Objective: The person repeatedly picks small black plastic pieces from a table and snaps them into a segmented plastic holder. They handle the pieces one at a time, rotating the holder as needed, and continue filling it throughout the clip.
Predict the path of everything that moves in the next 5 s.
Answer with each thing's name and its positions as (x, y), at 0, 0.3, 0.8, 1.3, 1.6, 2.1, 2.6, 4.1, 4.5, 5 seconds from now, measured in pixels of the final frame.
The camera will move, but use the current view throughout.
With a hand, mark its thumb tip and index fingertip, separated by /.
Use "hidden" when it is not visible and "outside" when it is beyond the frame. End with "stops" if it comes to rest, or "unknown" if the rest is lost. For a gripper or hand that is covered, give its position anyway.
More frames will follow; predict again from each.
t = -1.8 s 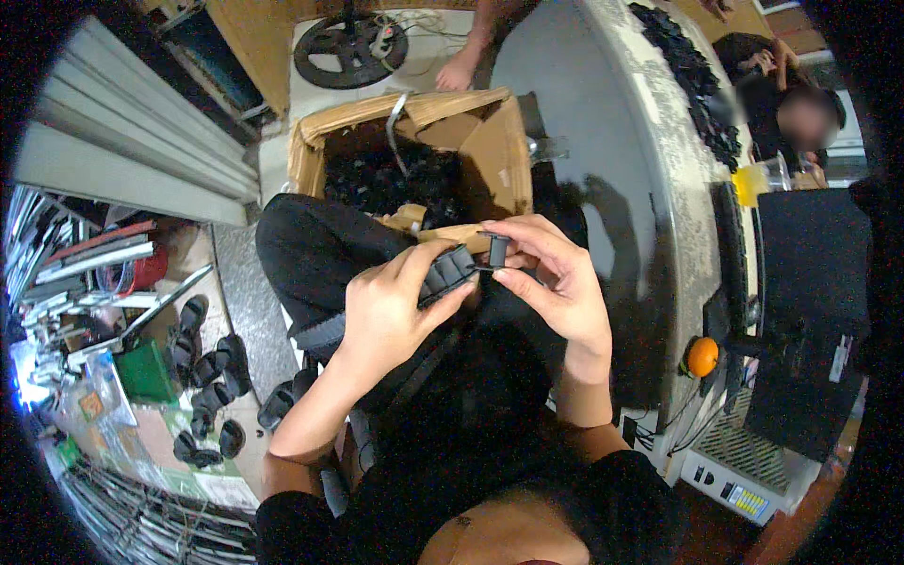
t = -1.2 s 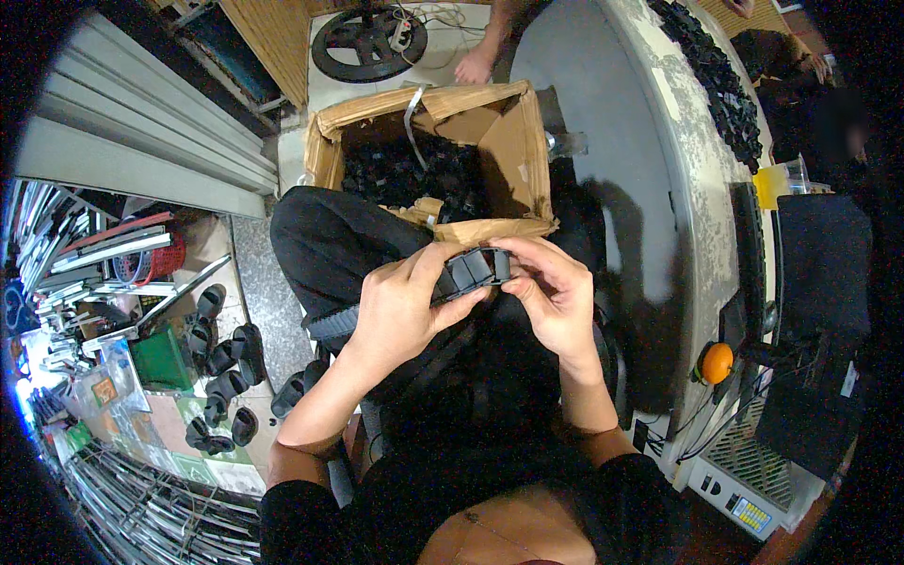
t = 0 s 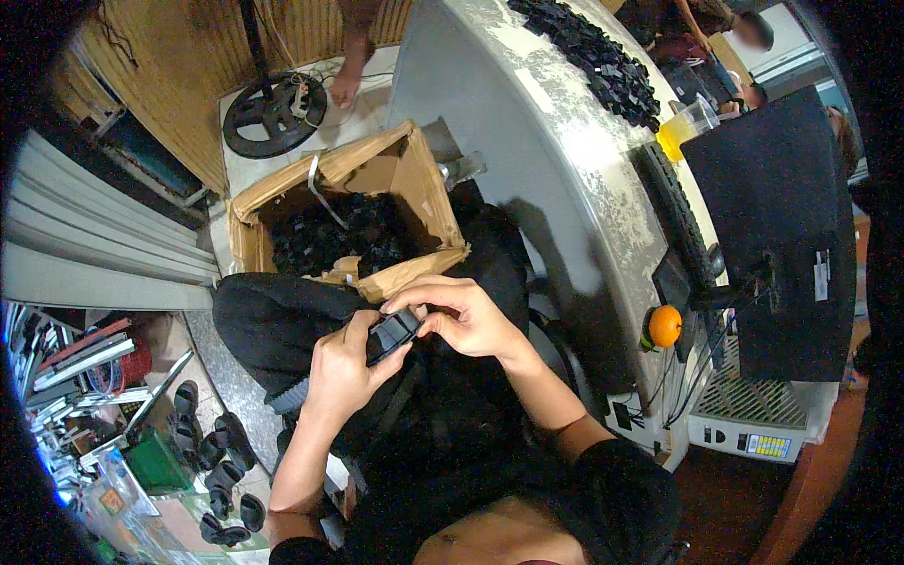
left hand: (407, 346)/(376, 318) (408, 347)/(380, 319) (389, 345)/(365, 315) (400, 345)/(371, 321) (407, 342)/(378, 322) (406, 355)/(377, 339) (406, 355)/(373, 339) (412, 344)/(387, 325) (407, 340)/(383, 322) (401, 333)/(377, 312)
right hand: (424, 324)/(393, 308) (415, 335)/(394, 307) (399, 336)/(385, 305) (404, 336)/(387, 308) (410, 340)/(388, 310) (410, 350)/(386, 321) (404, 345)/(381, 317) (576, 45)/(571, 42) (583, 69)/(590, 63) (628, 17)/(621, 15)

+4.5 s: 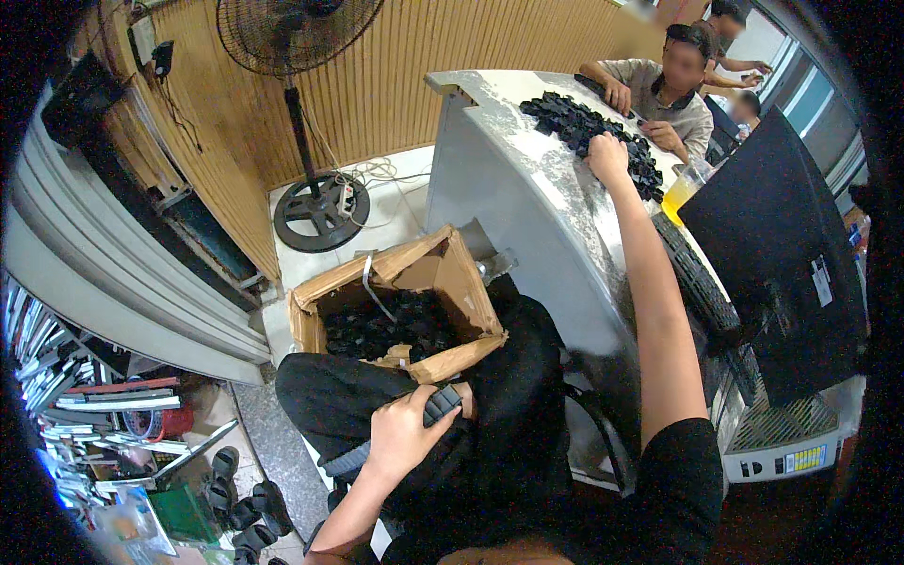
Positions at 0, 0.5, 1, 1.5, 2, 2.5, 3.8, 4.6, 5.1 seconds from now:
black segmented plastic chain: (438, 407) (431, 402) (422, 399) (418, 399) (412, 395) (410, 392) (424, 406) (292, 393) (238, 208)
small black plastic link: hidden (609, 110) (533, 214) (503, 284) (462, 342) (434, 382) hidden hidden hidden
left hand: (455, 410)/(434, 396) (450, 405)/(428, 388) (441, 400)/(418, 385) (437, 399)/(415, 385) (431, 398)/(408, 380) (430, 402)/(404, 377) (443, 408)/(421, 391) (309, 379)/(261, 345) (242, 401)/(237, 397)
right hand: (591, 157)/(596, 150) (617, 101)/(612, 100) (566, 212)/(538, 188) (528, 274)/(486, 265) (468, 358)/(447, 326) (435, 401)/(421, 370) (576, 147)/(581, 143) (316, 378)/(303, 351) outside

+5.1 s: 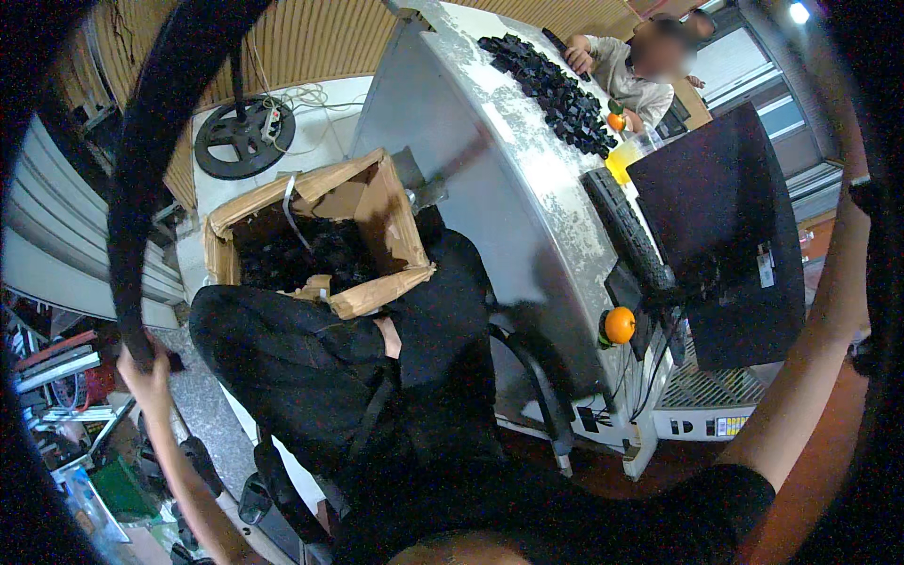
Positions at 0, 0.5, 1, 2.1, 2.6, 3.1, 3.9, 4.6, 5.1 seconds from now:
black segmented plastic chain: (162, 92) (832, 188) hidden (562, 87) (350, 248) (314, 246) (322, 378) (350, 355) (344, 349)

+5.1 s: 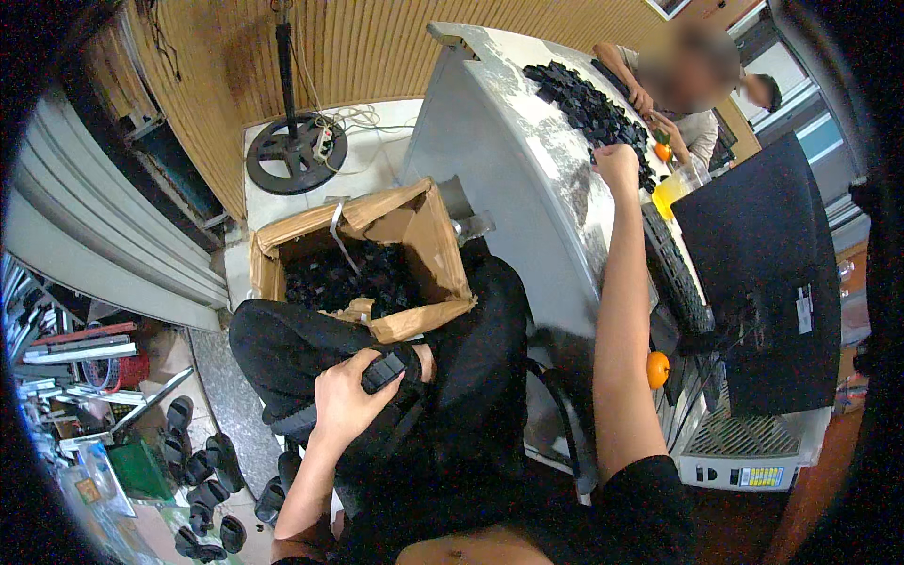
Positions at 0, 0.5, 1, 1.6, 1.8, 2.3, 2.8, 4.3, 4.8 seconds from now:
small black plastic link: hidden (609, 144) (421, 347) (406, 361) (409, 363) (410, 364) (408, 368) hidden hidden
left hand: (398, 375)/(380, 360) (398, 373)/(380, 356) (407, 376)/(386, 343) (405, 380)/(384, 349) (404, 379)/(384, 346) (409, 382)/(387, 347) (405, 387)/(382, 351) (432, 297)/(422, 279) (515, 148)/(523, 133)
right hand: (594, 150)/(598, 159) (609, 135)/(604, 135) (417, 363)/(403, 332) (408, 378)/(399, 341) (414, 376)/(403, 345) (413, 376)/(409, 350) (412, 378)/(410, 356) (440, 355)/(434, 342) (644, 207)/(642, 186)

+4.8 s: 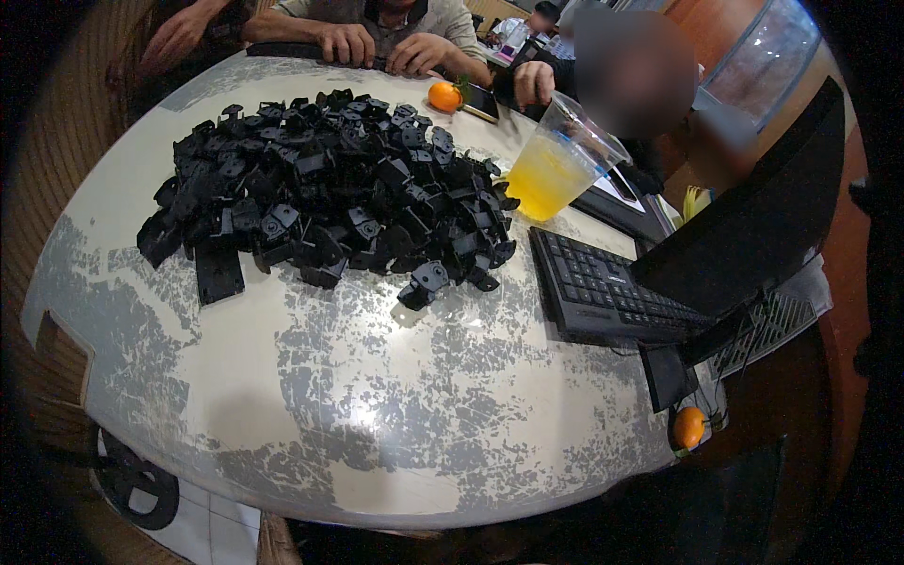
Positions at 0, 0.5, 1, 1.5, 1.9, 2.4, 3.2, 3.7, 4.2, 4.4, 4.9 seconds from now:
left hand: (275, 360)/(256, 314) (222, 127)/(249, 116) (232, 93)/(242, 106) (215, 96)/(231, 103) (216, 92)/(233, 96) (235, 87)/(254, 83) (466, 551)/(447, 536) outside/(483, 564) outside outside outside
right hand: (507, 225)/(478, 194) (496, 163)/(466, 152) (492, 155)/(464, 143) (487, 151)/(459, 138) (481, 149)/(454, 135) (475, 145)/(449, 129) outside outside outside outside outside

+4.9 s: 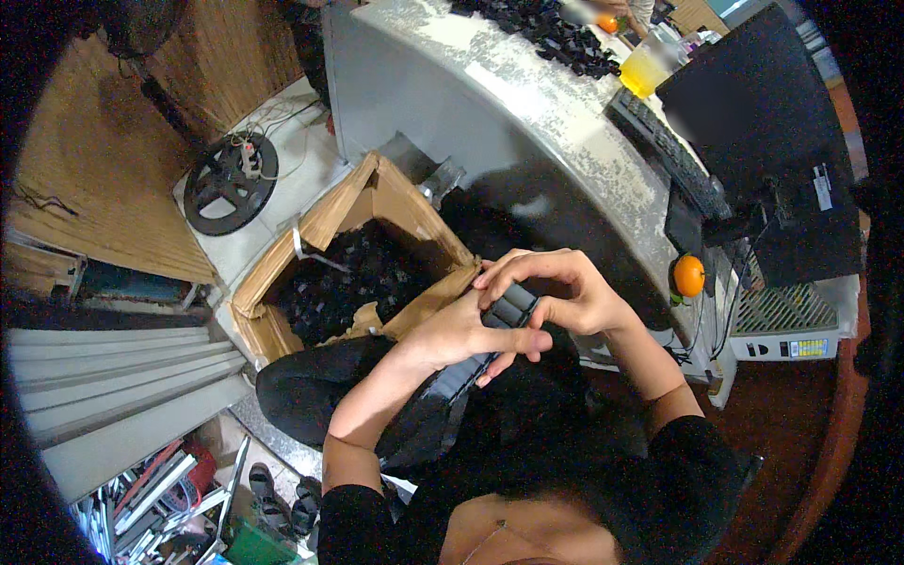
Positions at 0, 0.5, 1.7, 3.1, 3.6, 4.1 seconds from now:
black segmented plastic chain: (466, 367) (490, 327) (476, 321) (486, 324) (489, 316) (490, 312)
left hand: (546, 334)/(531, 336) (508, 249)/(528, 315) (475, 234)/(522, 287) (453, 245)/(500, 332) (467, 244)/(507, 331) (470, 244)/(506, 326)
right hand: (529, 326)/(498, 294) (580, 55)/(586, 50) (528, 281)/(509, 243) (730, 562)/outside unknown

